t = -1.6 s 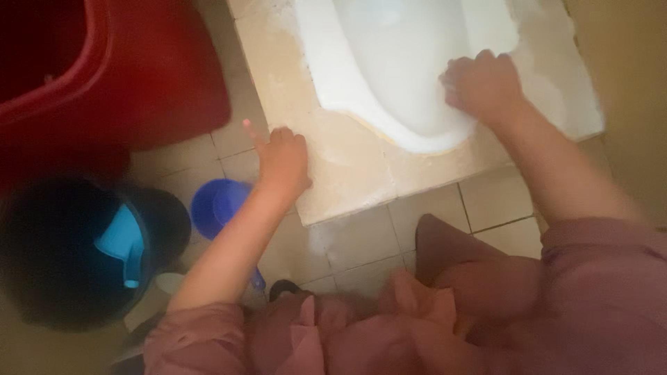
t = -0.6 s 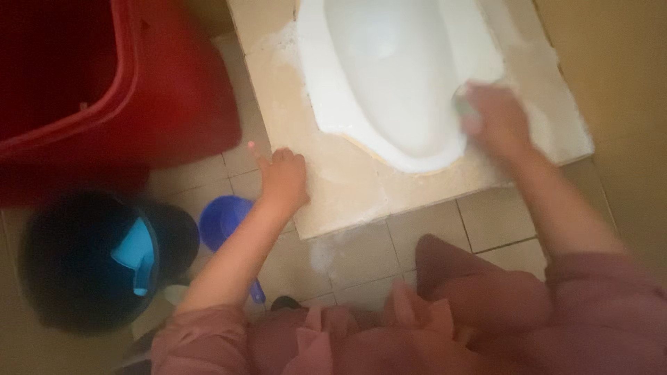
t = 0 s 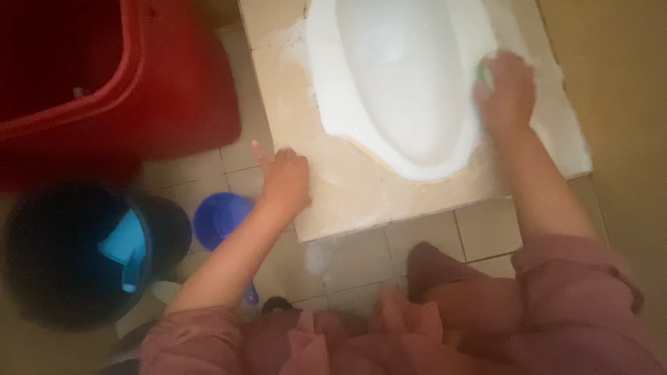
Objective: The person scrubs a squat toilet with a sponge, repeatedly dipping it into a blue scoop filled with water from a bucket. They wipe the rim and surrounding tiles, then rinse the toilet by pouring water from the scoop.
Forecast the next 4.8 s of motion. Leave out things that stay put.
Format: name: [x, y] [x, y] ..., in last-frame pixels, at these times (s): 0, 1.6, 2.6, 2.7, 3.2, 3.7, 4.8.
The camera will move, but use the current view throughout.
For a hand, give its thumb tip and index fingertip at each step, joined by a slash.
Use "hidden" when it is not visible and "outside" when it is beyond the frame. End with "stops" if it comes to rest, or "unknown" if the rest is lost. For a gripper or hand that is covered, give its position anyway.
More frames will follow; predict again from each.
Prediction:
green and white scrub brush: [492, 75] [405, 119] hidden hidden [502, 89] stops
dark blue plastic water scoop: [223, 222] [223, 222] [223, 222] [228, 216] [203, 212] [397, 30] outside
left hand: [298, 189]/[296, 170] [221, 223]/[220, 225] [227, 218]/[229, 213] [226, 215]/[227, 208] [189, 290]/[217, 278] [391, 109]/[398, 118] [404, 7]/outside
right hand: [482, 91]/[488, 69] [327, 145]/[316, 129] [226, 247]/[234, 224] [229, 252]/[234, 246] [237, 247]/[241, 261] [426, 92]/[432, 80] outside

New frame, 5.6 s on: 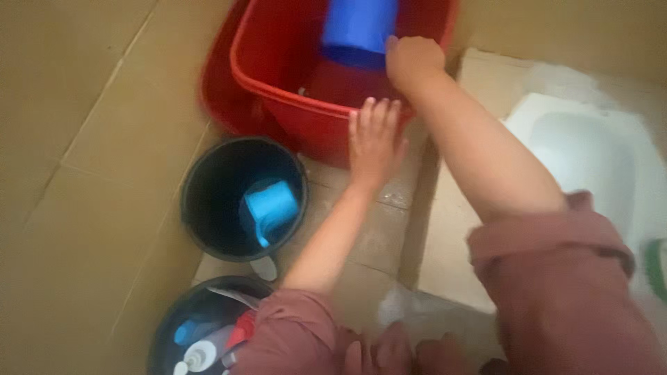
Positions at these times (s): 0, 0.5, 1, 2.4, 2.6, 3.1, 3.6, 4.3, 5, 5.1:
green and white scrub brush: [658, 267] [658, 267] [658, 267] [658, 267] [658, 267] [658, 267] [658, 267] outside outside outside
dark blue plastic water scoop: [360, 29] [339, 62] hidden outside outside outside [429, 210] [321, 265] [355, 228] [355, 228]
left hand: [403, 140]/[394, 103] [405, 142]/[395, 106] [458, 171]/[444, 127] outside outside outside [424, 261]/[419, 273] [332, 297]/[327, 309] [443, 247]/[440, 230] [437, 237]/[433, 222]
right hand: [399, 59]/[402, 55] [365, 77]/[374, 88] unknown

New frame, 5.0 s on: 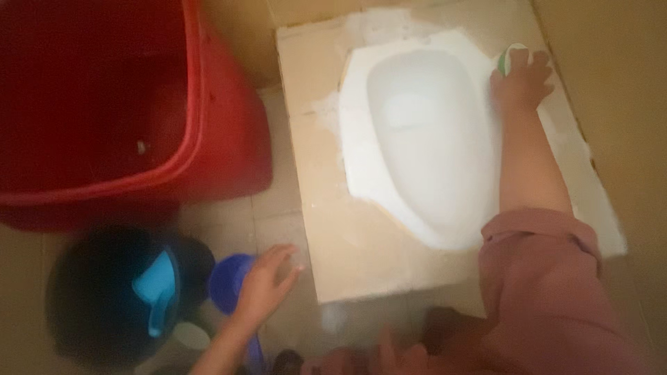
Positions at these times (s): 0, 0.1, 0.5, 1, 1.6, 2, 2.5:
green and white scrub brush: [513, 61] [501, 37] [352, 11] [295, 29] [295, 80] [284, 92] [328, 51]
left hand: [297, 270]/[293, 251] [290, 262]/[286, 246] [287, 237]/[281, 222] [286, 236]/[283, 217] [280, 246]/[277, 227] [284, 256]/[280, 235] [298, 278]/[296, 256]
right hand: [496, 76]/[516, 52] [482, 52]/[501, 29] [352, 30]/[354, 5] [294, 45]/[291, 21] [300, 97]/[288, 73] [293, 109]/[279, 87] [329, 77]/[322, 48]

